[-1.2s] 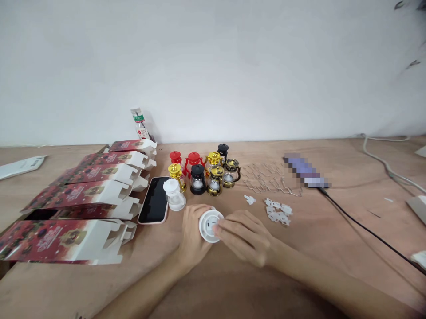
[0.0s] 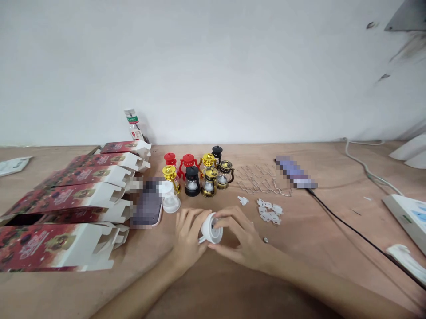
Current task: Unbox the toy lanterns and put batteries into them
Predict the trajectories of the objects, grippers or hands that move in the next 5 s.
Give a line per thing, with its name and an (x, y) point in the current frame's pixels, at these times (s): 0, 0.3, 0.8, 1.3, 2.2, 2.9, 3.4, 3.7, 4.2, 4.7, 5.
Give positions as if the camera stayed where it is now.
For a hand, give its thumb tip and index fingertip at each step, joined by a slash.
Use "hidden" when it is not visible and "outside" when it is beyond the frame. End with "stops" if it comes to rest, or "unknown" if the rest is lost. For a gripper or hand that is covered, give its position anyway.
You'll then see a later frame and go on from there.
small white battery cover: hidden hidden hidden hidden (242, 201) (241, 203) (240, 203) (238, 202) (222, 222) (216, 224) (216, 224)
left hand: (215, 235)/(213, 213) (216, 235)/(214, 214) (212, 231)/(215, 215) (211, 229)/(215, 218) (211, 231)/(216, 219) (209, 230)/(214, 219) (210, 229)/(213, 218) (211, 230)/(212, 217) (207, 225)/(205, 216) (209, 225)/(206, 218) (211, 226)/(207, 217)
right hand: (212, 240)/(216, 232) (215, 239)/(215, 231) (223, 240)/(222, 234) (244, 201)/(239, 202) (244, 200)/(240, 199) (245, 200)/(240, 203) (246, 203)/(240, 205) (240, 200)/(240, 205) (229, 218)/(225, 224) (223, 222)/(220, 228) (223, 223)/(219, 228)

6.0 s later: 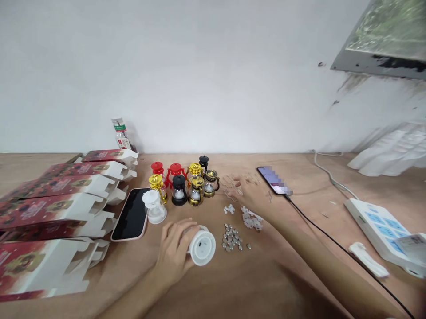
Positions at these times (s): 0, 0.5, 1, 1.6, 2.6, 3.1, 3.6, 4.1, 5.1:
thin wire lantern handle: hidden hidden hidden hidden (256, 181) (250, 179) (249, 177) (234, 187) (229, 183)
right hand: (230, 191)/(233, 184) (232, 196)/(233, 199) (230, 195)/(228, 196) (239, 189)/(238, 193) (258, 168)/(259, 174) (257, 169)/(259, 175) (256, 165)/(260, 170) (237, 178)/(241, 182) (233, 182)/(235, 183)

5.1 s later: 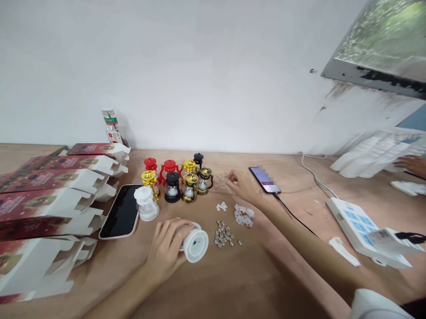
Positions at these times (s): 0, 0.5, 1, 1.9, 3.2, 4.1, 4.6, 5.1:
white toy lantern: (193, 244) (192, 241) (181, 236) (170, 230) (178, 232) stops
thin wire lantern handle: (223, 182) (229, 173) (204, 216) (197, 225) (202, 229) (203, 232) stops
left hand: (192, 240)/(195, 229) (190, 237)/(192, 228) (186, 235)/(181, 221) (160, 223)/(155, 220) (171, 222)/(168, 227) stops
right hand: (227, 181)/(228, 181) (236, 175)/(234, 175) (205, 208)/(207, 211) (194, 232)/(186, 229) (201, 245)/(207, 222) (199, 249)/(205, 223) (202, 244)/(206, 226) (203, 245)/(205, 225)

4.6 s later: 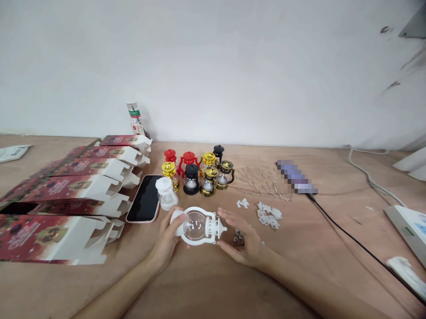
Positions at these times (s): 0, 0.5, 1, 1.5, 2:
thin wire lantern handle: (222, 228) (223, 229) (225, 225) (225, 220) (226, 213)
left hand: (190, 214)/(185, 216) (189, 216)/(186, 216) (198, 241)/(191, 221) (198, 240)/(191, 222) (197, 238)/(189, 221)
right hand: (221, 239)/(226, 221) (222, 240)/(225, 220) (223, 229)/(220, 209) (225, 222)/(223, 206) (228, 217)/(221, 200)

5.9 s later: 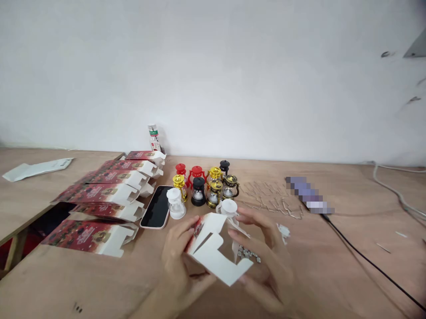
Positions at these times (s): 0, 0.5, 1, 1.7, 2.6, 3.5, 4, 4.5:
white toy lantern: (228, 211) (228, 211) (228, 211) (228, 211) (228, 211) (228, 211) (228, 211) (231, 224)
red printed cardboard box: (214, 248) (214, 238) (214, 236) (227, 195) (204, 200) (201, 181) (202, 176) (206, 176)
left hand: (216, 260)/(198, 232) (202, 252)/(218, 235) (203, 250)/(224, 232) (239, 206)/(241, 184) (247, 216)/(243, 185) (211, 182)/(191, 135) (206, 183)/(200, 147) (214, 190)/(191, 166)
right hand: (240, 266)/(230, 235) (250, 239)/(240, 236) (242, 237)/(225, 224) (264, 179)/(256, 181) (231, 196)/(232, 182) (210, 227)/(202, 203) (236, 227)/(216, 203) (230, 229)/(229, 215)

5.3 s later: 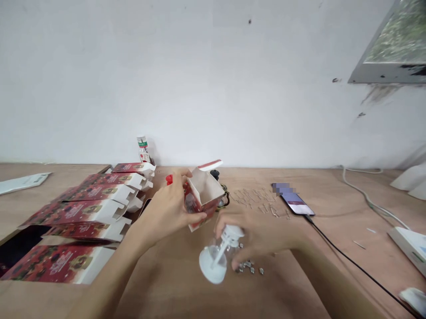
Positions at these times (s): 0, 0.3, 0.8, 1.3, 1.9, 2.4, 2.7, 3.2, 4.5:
white toy lantern: (221, 254) (247, 204) (245, 189) (235, 188) hidden hidden hidden hidden hidden
red printed cardboard box: (203, 197) (207, 196) (214, 206) (212, 206) (219, 212) (222, 220) (221, 223) (204, 193) (178, 163)
left hand: (204, 213)/(192, 181) (210, 221)/(207, 192) (214, 223)/(217, 190) (219, 223)/(211, 195) (222, 227)/(227, 189) (219, 231)/(233, 198) (221, 225)/(222, 207) (198, 192)/(190, 166) (275, 112)/(288, 103)
right hand: (231, 266)/(218, 243) (266, 210)/(253, 182) (234, 194)/(250, 171) (224, 196)/(235, 173) (236, 201)/(229, 210) (232, 207)/(225, 174) (239, 207)/(218, 183) (247, 209)/(238, 165) (131, 233)/(123, 260)

